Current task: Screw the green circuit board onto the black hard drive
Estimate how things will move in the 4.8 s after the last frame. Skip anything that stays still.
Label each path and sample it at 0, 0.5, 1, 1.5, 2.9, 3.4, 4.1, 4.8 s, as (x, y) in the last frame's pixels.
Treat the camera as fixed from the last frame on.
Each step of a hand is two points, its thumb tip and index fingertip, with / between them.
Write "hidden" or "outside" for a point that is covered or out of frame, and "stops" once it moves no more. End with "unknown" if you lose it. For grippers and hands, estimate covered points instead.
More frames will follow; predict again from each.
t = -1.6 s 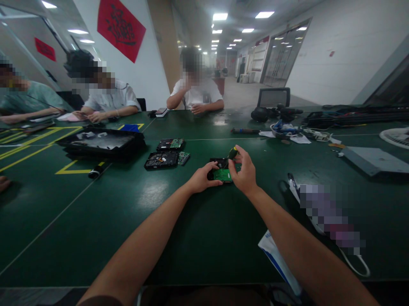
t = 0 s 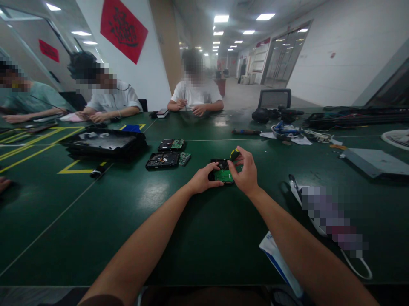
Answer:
yellow and black screwdriver: (234, 156) (235, 156) (234, 155) (233, 155) (233, 155) (232, 156) (229, 157) (225, 158)
right hand: (231, 163)/(238, 146) (231, 162)/(238, 146) (231, 162)/(238, 146) (231, 163)/(236, 147) (232, 162)/(236, 147) (237, 153)/(236, 146) (232, 148)/(228, 150) (222, 150)/(221, 154)

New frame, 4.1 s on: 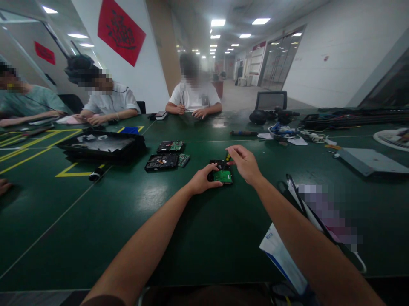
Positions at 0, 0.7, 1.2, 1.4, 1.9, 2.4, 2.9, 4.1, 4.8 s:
right hand: (231, 148)/(227, 150) (221, 150)/(220, 155) (224, 147)/(226, 153) (225, 145)/(223, 152) (225, 147)/(225, 151) (225, 146)/(225, 148) (221, 146)/(226, 148) (223, 144)/(226, 146) (224, 143)/(223, 147)

